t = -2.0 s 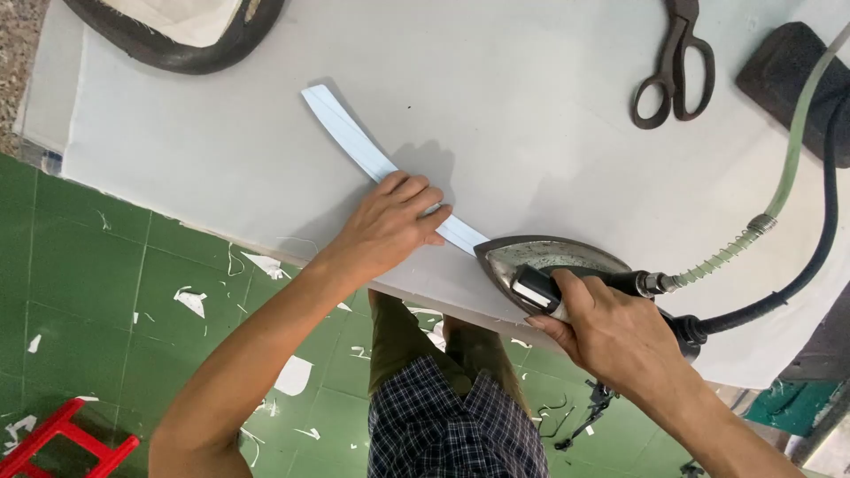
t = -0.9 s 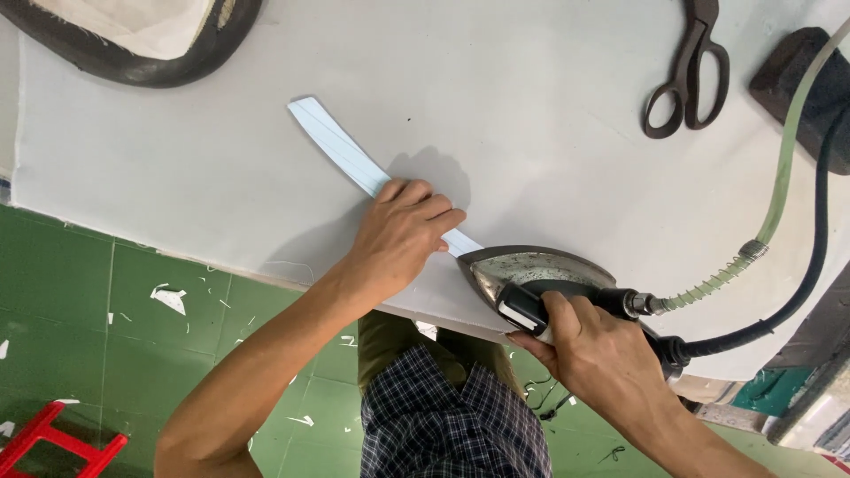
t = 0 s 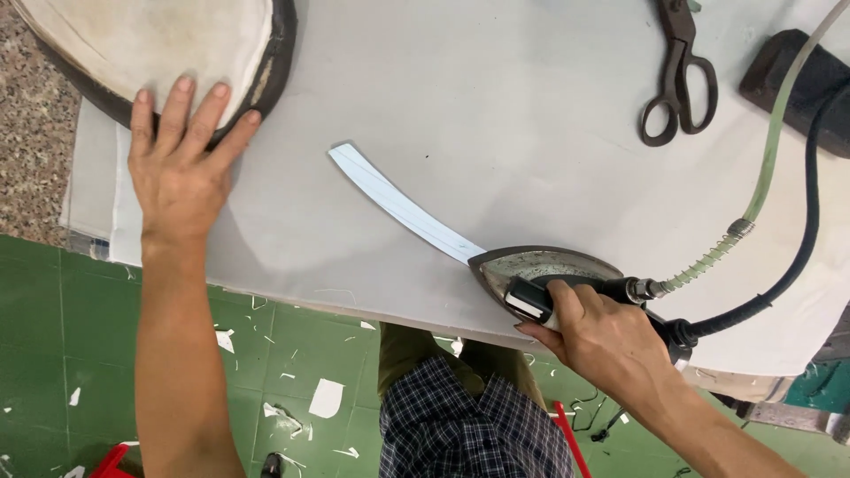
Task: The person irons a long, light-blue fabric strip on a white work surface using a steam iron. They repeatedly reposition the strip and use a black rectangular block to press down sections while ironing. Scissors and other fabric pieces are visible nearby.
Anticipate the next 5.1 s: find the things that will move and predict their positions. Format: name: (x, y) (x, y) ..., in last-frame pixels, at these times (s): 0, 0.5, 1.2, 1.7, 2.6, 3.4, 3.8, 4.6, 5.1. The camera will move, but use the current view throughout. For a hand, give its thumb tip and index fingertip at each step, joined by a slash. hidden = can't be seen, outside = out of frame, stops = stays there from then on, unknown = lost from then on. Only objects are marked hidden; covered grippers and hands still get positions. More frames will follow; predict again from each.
steam iron: (566, 291) (562, 292) (563, 291) (576, 297) (551, 287) (535, 275) (560, 267) (594, 286) (544, 303)
light-blue fabric strip: (412, 218) (408, 216) (385, 195) (377, 189) (373, 189) (403, 199) stops
black rectangular block: (800, 88) (800, 88) (800, 88) (800, 88) (800, 88) (800, 88) (800, 88) outside (426, 417)
left hand: (227, 113)/(256, 107) (443, 300)/(438, 245) (446, 246)/(444, 230) (445, 249)/(439, 234) (442, 245)/(444, 233) (444, 210)/(440, 195) outside outside (445, 441)/(430, 413)
right hand: (525, 329)/(561, 297) (517, 334)/(549, 281) (530, 324)/(555, 292) (540, 337)/(570, 304) (515, 332)/(547, 297) (506, 302)/(530, 276) (563, 274)/(601, 257) (613, 261)/(622, 200) (493, 305)/(505, 283)

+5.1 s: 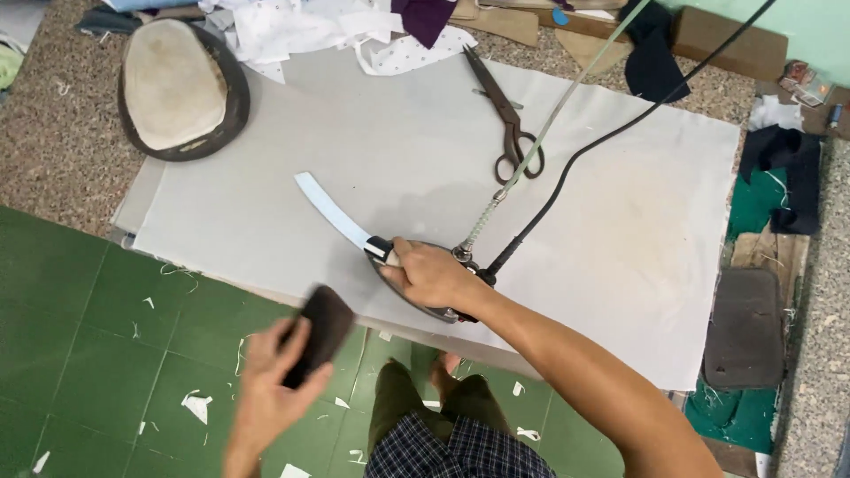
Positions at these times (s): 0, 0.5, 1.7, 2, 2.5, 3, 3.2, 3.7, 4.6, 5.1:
steam iron: (425, 279) (419, 280) (428, 268) (431, 273) (415, 262) (412, 263) (407, 257) (412, 260) (401, 252) (401, 253)
light-blue fabric strip: (337, 219) (337, 219) (328, 205) (328, 207) (327, 203) (334, 213) (334, 213) (317, 191) (333, 212) (338, 216)
black rectangular block: (316, 336) (548, 338) (548, 330) stops
left hand: (334, 370)/(315, 323) (545, 374)/(526, 372) (350, 236)/(362, 231) (346, 233)/(362, 232) (345, 226)/(352, 226) (271, 96)/(276, 80) (312, 167)/(309, 154) (344, 227)/(351, 220) (326, 210)/(328, 205) (322, 204)/(333, 213)
right hand: (382, 271)/(398, 265) (384, 271)/(410, 266) (399, 289)/(426, 266) (404, 299)/(429, 275) (396, 287)/(413, 271) (391, 279)/(411, 267) (375, 270)/(405, 262) (380, 278)/(410, 256) (369, 275)/(400, 256) (370, 279)/(399, 256)

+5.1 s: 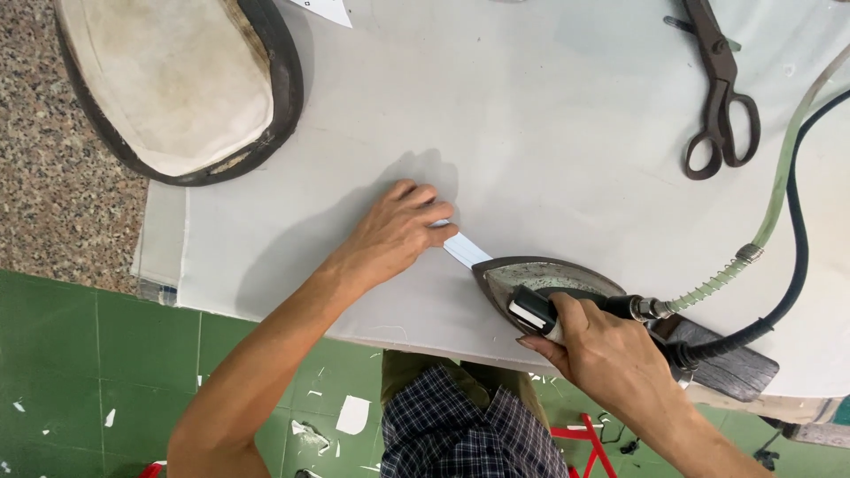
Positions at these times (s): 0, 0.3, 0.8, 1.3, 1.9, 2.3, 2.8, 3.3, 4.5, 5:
steam iron: (566, 304) (541, 283) (559, 296) (612, 311) (587, 300) (560, 295) (571, 299) (556, 290) (540, 282) (528, 278)
light-blue fabric strip: (461, 247) (441, 230) (444, 238) (459, 247) (450, 238) (442, 224) (467, 254) (443, 235) (443, 237) (422, 218)
left hand: (426, 221)/(445, 235) (438, 237)/(445, 213) (427, 288)/(425, 266) (502, 324)/(500, 283) (496, 319)/(500, 279) (448, 257)/(453, 237) (447, 242)/(452, 238) (415, 223)/(418, 190) (428, 230)/(433, 220) (265, 142)/(250, 110)
right hand: (528, 343)/(562, 306) (498, 309)/(541, 298) (518, 312)/(556, 283) (577, 328)/(613, 296) (550, 324)/(585, 292) (528, 321)/(560, 293) (535, 316)/(574, 289) (518, 319)/(563, 284) (507, 294)/(539, 266) (494, 296)/(524, 262)

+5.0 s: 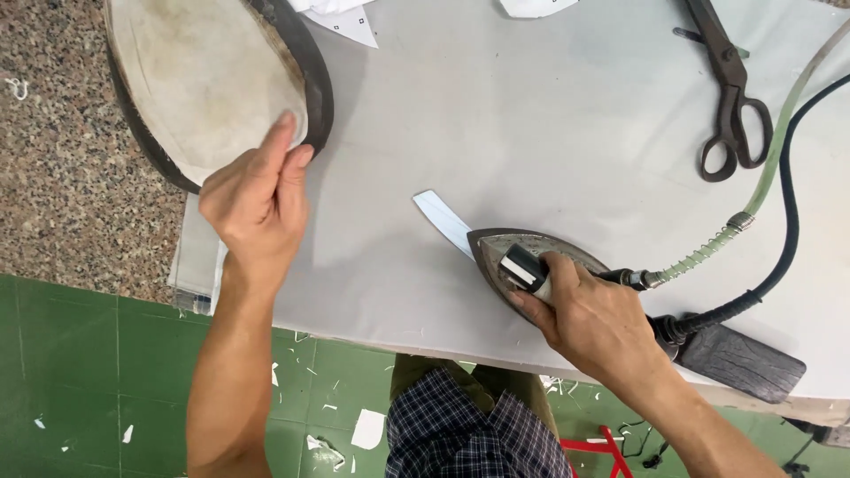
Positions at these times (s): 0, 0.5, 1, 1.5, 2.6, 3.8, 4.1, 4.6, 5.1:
steam iron: (554, 279) (555, 281) (562, 297) (554, 293) (529, 269) (534, 304) (535, 302) (530, 280) (532, 273)
light-blue fabric strip: (448, 223) (450, 227) (465, 240) (467, 242) (440, 207) stops
black rectangular block: (740, 360) (740, 360) (740, 360) (740, 360) (740, 360) (601, 350) (657, 358) stops
left hand: (310, 150)/(298, 121) (431, 228)/(433, 213) (447, 232)/(442, 224) (445, 228)/(445, 221) (454, 240)/(425, 219) (610, 350)/(597, 364) (596, 397)/(551, 406) (557, 373)/(515, 387) (420, 264)/(416, 241)
right hand: (522, 297)/(550, 263) (521, 302)/(547, 259) (527, 328)/(556, 285) (519, 334)/(547, 290) (490, 282)/(526, 273) (497, 287)/(507, 241) (498, 287)/(514, 248) (493, 284)/(527, 259) (491, 287)/(527, 256)

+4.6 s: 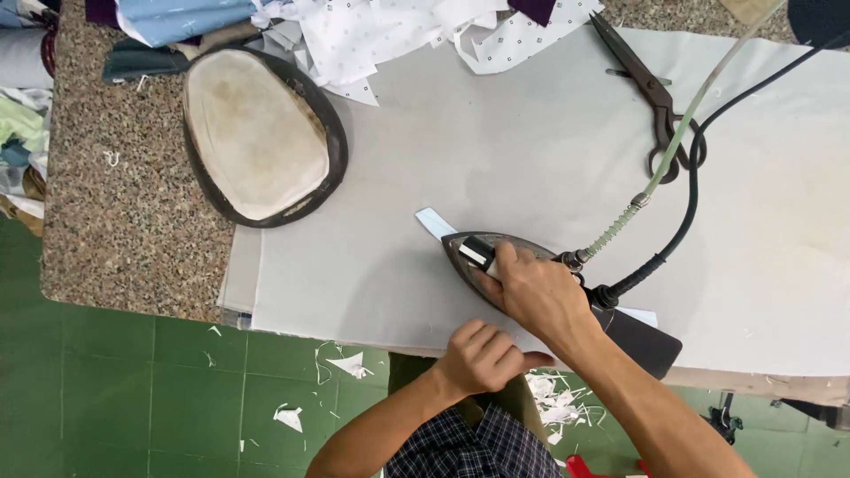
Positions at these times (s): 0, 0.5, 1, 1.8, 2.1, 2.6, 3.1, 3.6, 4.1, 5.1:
steam iron: (511, 272) (512, 266) (512, 265) (519, 266) (511, 260) (509, 259) (502, 253) (495, 249) (496, 251) (480, 236)
light-blue fabric strip: (436, 224) (436, 224) (436, 224) (439, 226) (433, 220) (436, 224) (432, 221) (426, 215) (431, 219) (422, 208)
left hand: (537, 342)/(504, 360) (420, 266)/(415, 246) (419, 255)/(420, 229) (432, 267)/(437, 233) (426, 254)/(435, 230) (419, 218)/(431, 210) (405, 213)/(423, 216) (414, 219)/(417, 212) (417, 215)/(425, 216) (394, 188)/(397, 179)
right hand: (480, 277)/(507, 256) (479, 280)/(508, 253) (486, 279)/(507, 253) (495, 282)/(523, 261) (488, 275)/(517, 259) (487, 277)/(512, 255) (485, 276)/(507, 256) (480, 265)/(500, 243) (475, 274)/(498, 248) (462, 255)/(490, 239)

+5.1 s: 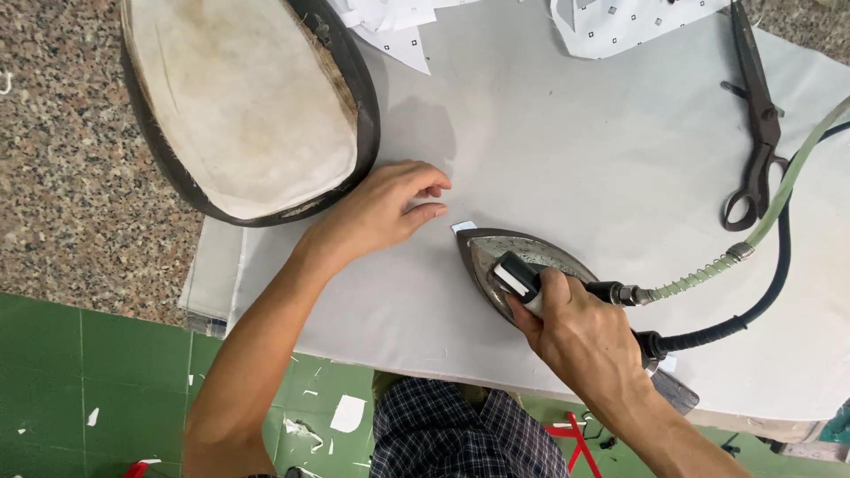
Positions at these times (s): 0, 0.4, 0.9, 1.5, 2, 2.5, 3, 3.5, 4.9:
steam iron: (539, 283) (541, 287) (545, 296) (544, 312) (540, 301) (504, 262) (506, 269) (510, 273) (495, 258)
black rectangular block: (671, 390) (671, 390) (671, 390) (607, 376) (614, 383) (572, 345) (574, 350) (575, 352) (568, 340)
left hand: (443, 207)/(447, 192) (400, 207)/(404, 212) (360, 256)/(363, 259) (638, 419)/(651, 409) (622, 368)/(640, 377) (579, 358)/(605, 344) (585, 384)/(613, 350) (586, 382)/(614, 353) (573, 363)/(603, 343)
right hand: (512, 301)/(551, 289) (516, 299)/(550, 278) (519, 296)/(552, 275) (517, 299)/(552, 288) (502, 281)/(545, 274) (461, 245)/(502, 237) (461, 255)/(502, 244) (463, 255)/(504, 246) (448, 244)/(491, 233)

